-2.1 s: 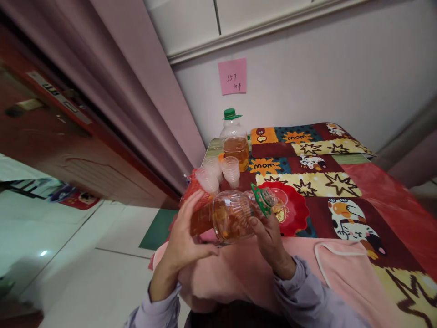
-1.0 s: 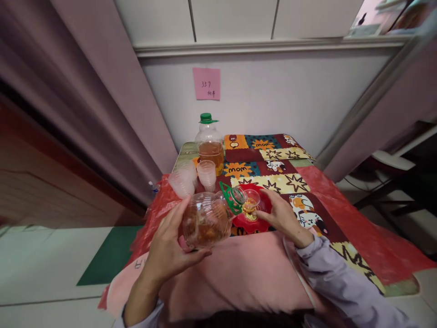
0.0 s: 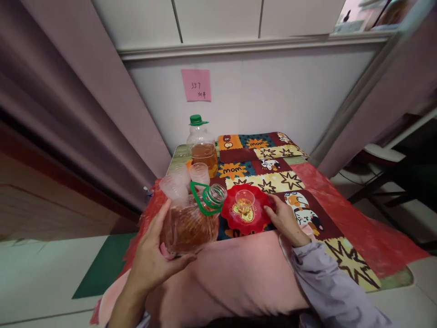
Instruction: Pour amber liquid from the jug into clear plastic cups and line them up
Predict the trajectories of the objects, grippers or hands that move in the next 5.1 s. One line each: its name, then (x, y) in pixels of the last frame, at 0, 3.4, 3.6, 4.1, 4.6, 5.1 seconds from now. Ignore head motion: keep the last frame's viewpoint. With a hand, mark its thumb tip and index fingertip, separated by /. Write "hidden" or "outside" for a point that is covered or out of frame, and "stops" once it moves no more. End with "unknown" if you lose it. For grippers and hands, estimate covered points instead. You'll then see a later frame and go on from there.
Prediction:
clear plastic cup: hidden hidden hidden hidden (196, 175) (229, 169)
left hand: (195, 250)/(168, 201) (190, 259)/(160, 208) (192, 261)/(161, 210) stops
right hand: (266, 205)/(265, 195) (257, 142)/(261, 136) (213, 177)/(209, 174) (201, 179)/(199, 182) (199, 186)/(202, 180) (228, 171)/(235, 173)

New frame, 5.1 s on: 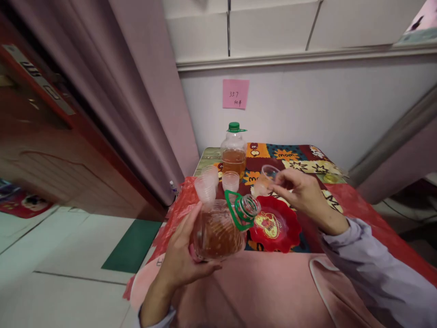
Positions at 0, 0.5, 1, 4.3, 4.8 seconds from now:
open oil jug with green handle and pink label: (221, 229) (220, 227) (220, 227) (229, 238) (229, 238)
clear plastic cup: (268, 179) (273, 215) (272, 220) (286, 220) (286, 220)
right hand: (267, 180)/(274, 183) (274, 219)/(283, 223) (280, 224)/(279, 217) (267, 235)/(249, 209) (266, 228)/(247, 210)

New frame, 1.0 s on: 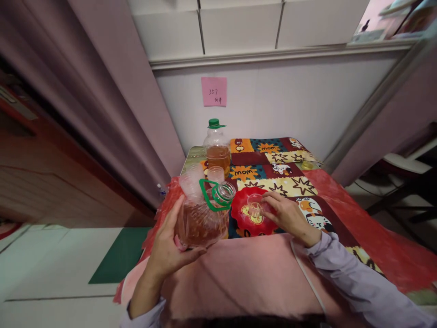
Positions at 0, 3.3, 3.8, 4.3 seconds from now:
open oil jug with green handle and pink label: (203, 219) (211, 226) (210, 226) (202, 229)
clear plastic cup: (255, 208) (263, 204) stops
right hand: (261, 210)/(260, 204) (244, 218)/(230, 199) (244, 213)/(228, 201) (244, 210)/(229, 198)

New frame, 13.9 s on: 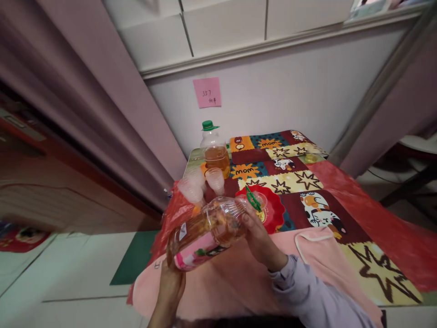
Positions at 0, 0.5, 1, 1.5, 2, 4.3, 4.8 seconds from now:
open oil jug with green handle and pink label: (208, 232) (208, 236) (212, 229) (205, 232) (200, 233) hidden (198, 234)
clear plastic cup: (259, 206) (259, 206) (259, 206) (257, 207) (256, 205) (322, 161) (322, 164)
right hand: (241, 213)/(233, 200) (236, 221)/(230, 206) (223, 248)/(215, 208) (258, 206)/(262, 189) (253, 209)/(257, 192) (313, 159)/(328, 157) (313, 148)/(334, 142)

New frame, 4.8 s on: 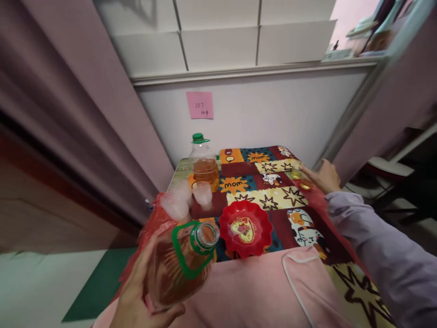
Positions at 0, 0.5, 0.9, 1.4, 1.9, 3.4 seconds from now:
clear plastic cup: hidden hidden hidden (202, 195) (203, 180) (244, 222)
left hand: (180, 295)/(151, 241) (185, 307)/(150, 244) (186, 308)/(150, 245) (186, 307)/(148, 247) (185, 308)/(148, 245) (188, 298)/(155, 237)
right hand: (299, 167)/(317, 162) (214, 196)/(210, 193) (205, 197)/(201, 199) (206, 198)/(205, 198) (208, 184)/(212, 187) (249, 225)/(247, 227)

